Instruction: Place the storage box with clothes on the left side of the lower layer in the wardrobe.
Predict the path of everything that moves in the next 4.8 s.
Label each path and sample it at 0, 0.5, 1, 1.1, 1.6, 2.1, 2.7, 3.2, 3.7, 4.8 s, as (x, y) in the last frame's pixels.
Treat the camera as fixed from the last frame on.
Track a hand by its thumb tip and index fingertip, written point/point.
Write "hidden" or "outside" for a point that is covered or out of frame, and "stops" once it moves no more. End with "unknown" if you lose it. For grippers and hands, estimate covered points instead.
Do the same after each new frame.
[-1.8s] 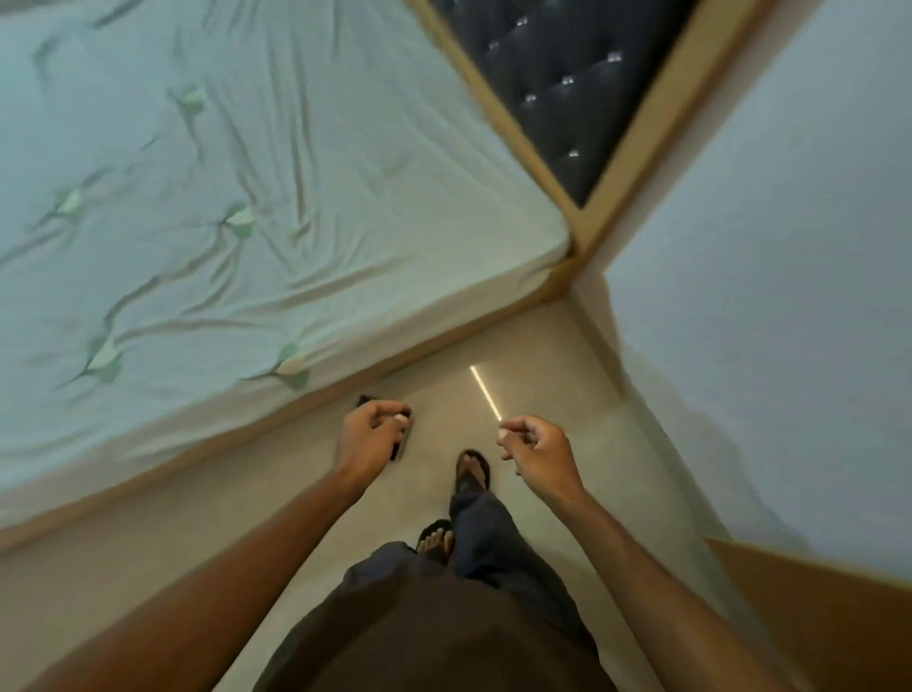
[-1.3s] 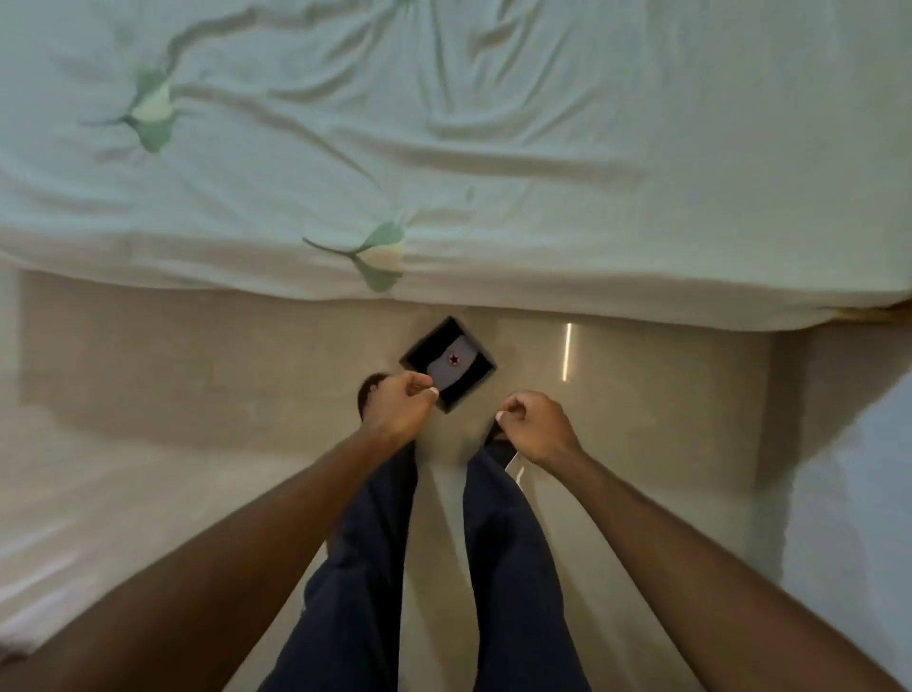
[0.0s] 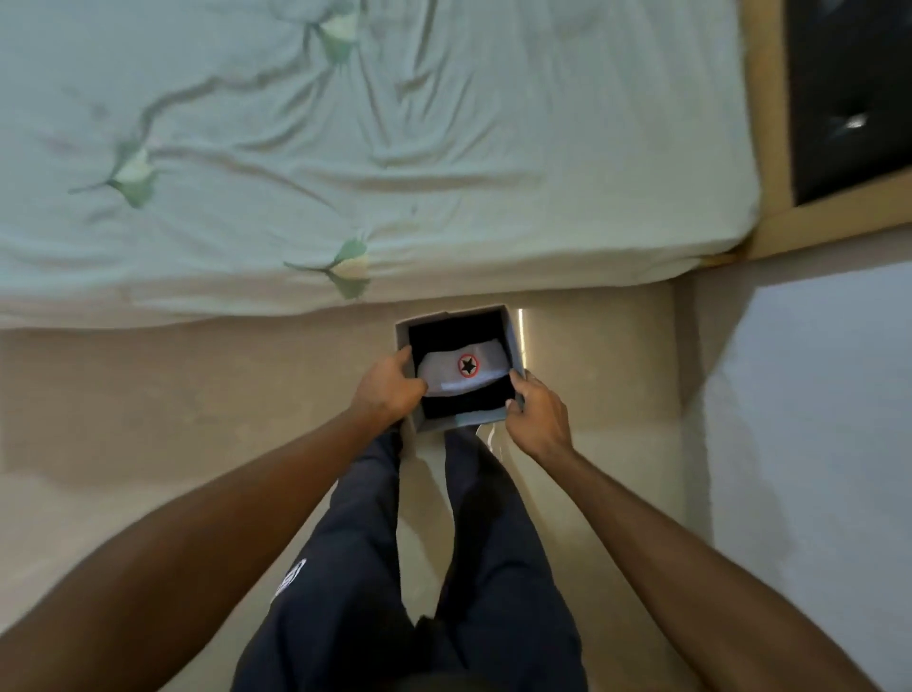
small gray patterned fabric storage box with clothes: (459, 367) (539, 478) outside outside outside outside outside outside outside outside
left hand: (422, 387)/(407, 348) (466, 473)/(503, 410) outside outside outside outside outside outside outside outside
right hand: (514, 402)/(515, 370) (570, 573)/(593, 522) outside outside outside outside outside outside outside outside

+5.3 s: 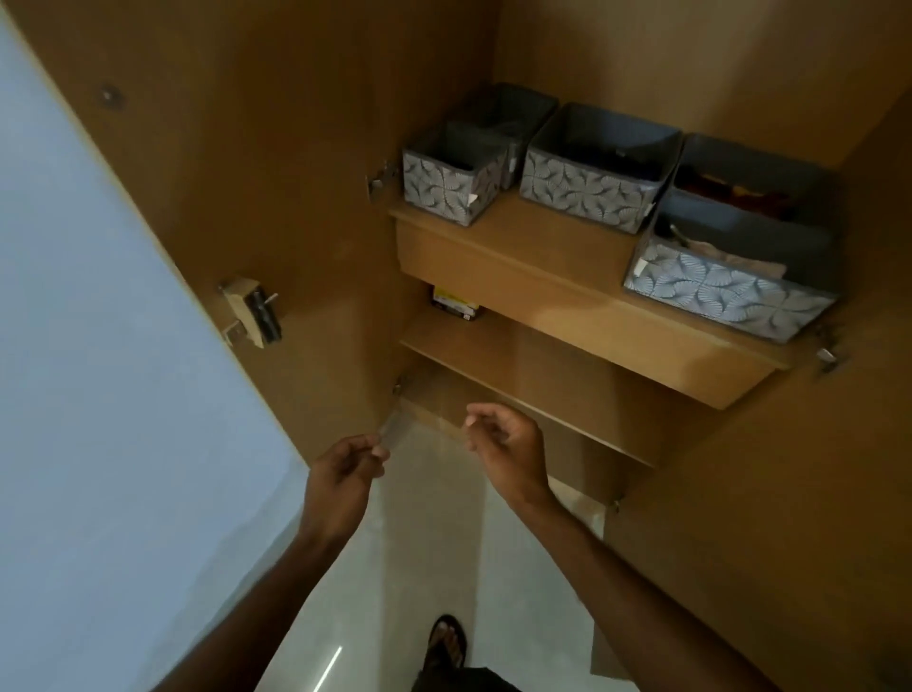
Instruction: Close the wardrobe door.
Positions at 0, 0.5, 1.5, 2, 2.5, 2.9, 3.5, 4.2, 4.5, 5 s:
wooden wardrobe door with metal handle and keyhole: (791, 521) (791, 521) outside (897, 296) (825, 215) (828, 180) (841, 121) (553, 297) stops
left hand: (381, 450)/(383, 439) (523, 565)/(529, 547) outside outside (657, 429)/(652, 388) (602, 325)/(610, 283) (589, 169)/(618, 182) (577, 190)/(584, 193) (467, 264)/(469, 255) (134, 252)/(100, 234)
right hand: (470, 418)/(465, 413) (697, 594)/(694, 576) outside outside (702, 404)/(700, 397) (622, 298)/(624, 302) (604, 204)/(609, 218) (606, 200)/(603, 200) (531, 262)/(531, 249) (261, 254)/(266, 235)

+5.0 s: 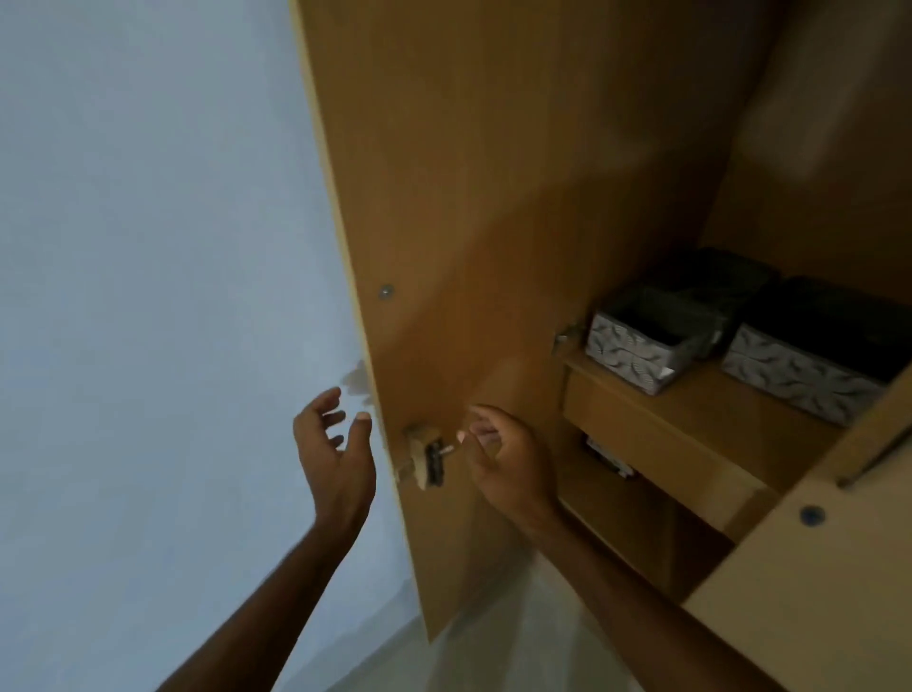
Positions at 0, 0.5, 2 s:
wooden wardrobe door with metal handle and inner latch: (456, 278) (502, 284) (694, 272)
left hand: (362, 412)/(343, 391) (384, 391)/(404, 381) (833, 382)/(828, 388)
right hand: (461, 430)/(468, 407) (448, 438)/(465, 422) (861, 410)/outside

